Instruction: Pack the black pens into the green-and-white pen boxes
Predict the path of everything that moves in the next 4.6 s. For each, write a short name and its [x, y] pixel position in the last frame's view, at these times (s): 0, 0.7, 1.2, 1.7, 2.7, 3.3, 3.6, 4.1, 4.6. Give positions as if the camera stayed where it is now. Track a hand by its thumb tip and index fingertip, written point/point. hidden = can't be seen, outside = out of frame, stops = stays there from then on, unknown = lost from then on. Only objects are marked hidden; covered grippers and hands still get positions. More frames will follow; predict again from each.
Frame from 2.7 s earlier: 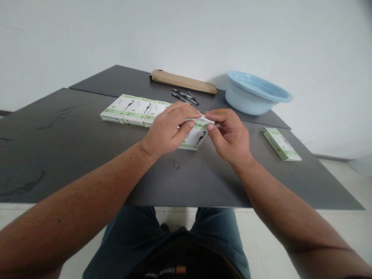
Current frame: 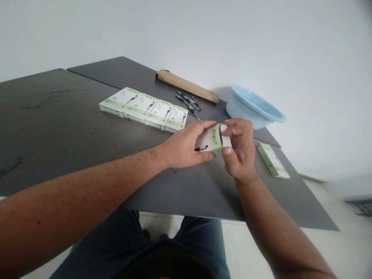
green-and-white pen box: [210, 139] [207, 136] [206, 134] [198, 148] [193, 142] [203, 126] [197, 126] [192, 125] [193, 124]
left hand: [215, 159]/[219, 125] [211, 149]/[214, 121] [208, 145]/[211, 115] [205, 141]/[213, 119] [191, 112]/[188, 114] [172, 95]/[170, 91] [163, 89]/[162, 86] [167, 92]/[166, 90] [190, 115]/[188, 122]
right hand: [223, 150]/[222, 135] [217, 144]/[213, 117] [211, 142]/[211, 129] [209, 133]/[209, 124] [195, 144]/[180, 149] [207, 131]/[200, 137] [200, 129]/[196, 130] [196, 129]/[200, 125] [211, 127]/[210, 124]

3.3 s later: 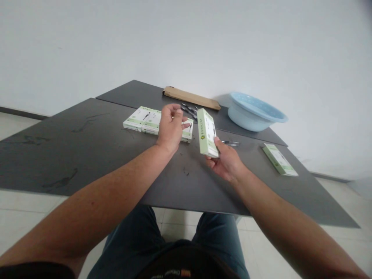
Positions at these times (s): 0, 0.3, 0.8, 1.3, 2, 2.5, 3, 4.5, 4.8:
green-and-white pen box: [207, 133] [202, 132] [198, 132] stops
bunch of black pens: [189, 111] [189, 111] [189, 111] [189, 111] [189, 111] [190, 111] [202, 116] [229, 145] [233, 147]
black pen: [230, 143] [230, 143] [230, 143] [230, 143] [230, 143] [230, 143] [230, 143] [230, 143] [247, 153]
left hand: [180, 110]/[178, 107] [173, 107]/[171, 104] [176, 108]/[175, 106] [196, 125]/[194, 131] [203, 146]/[199, 149] [203, 150]/[199, 153] [202, 150]/[197, 152] [198, 144]/[193, 147] [197, 144]/[193, 146]
right hand: [212, 137]/[205, 142] [205, 135]/[202, 137] [201, 135]/[205, 131] [215, 132]/[214, 130] [227, 136]/[225, 130] [190, 113]/[193, 103] [200, 115]/[199, 111] [235, 144]/[232, 137] [238, 160]/[234, 154]

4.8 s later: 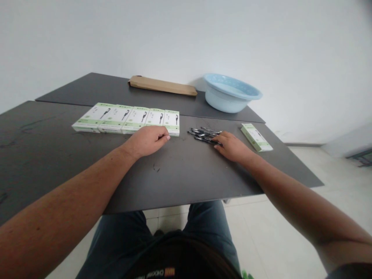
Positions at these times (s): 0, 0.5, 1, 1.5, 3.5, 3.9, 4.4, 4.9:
green-and-white pen box: [256, 137] [256, 137] [256, 137] [256, 137] hidden [179, 138] [165, 130] [166, 131]
bunch of black pens: [203, 134] [202, 134] [201, 142] [205, 146] [205, 146] [205, 146] [205, 146] [198, 145]
black pen: [206, 139] [202, 145] [218, 158] stops
left hand: [168, 137]/[165, 140] [167, 136]/[165, 139] [168, 136]/[165, 139] [168, 137]/[165, 139] [171, 136]/[170, 136] [174, 131]/[176, 125] [165, 122]/[165, 115] [167, 125]/[167, 117]
right hand: [216, 146]/[212, 141] [211, 141]/[208, 137] [211, 145]/[206, 141] [218, 136]/[211, 129] unknown

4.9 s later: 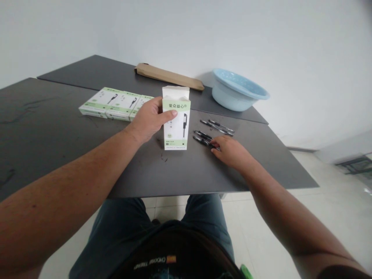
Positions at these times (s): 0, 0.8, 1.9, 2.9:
green-and-white pen box: [176, 121] [177, 123] [180, 122] [186, 124]
bunch of black pens: [205, 139] [205, 140] [207, 136] [210, 80]
left hand: [178, 115]/[178, 107] [179, 118]/[179, 110] [182, 125]/[178, 93] [184, 133]/[180, 110]
right hand: [213, 149]/[210, 144] [216, 146]/[211, 145] [208, 136]/[207, 135] [211, 84]/[213, 81]

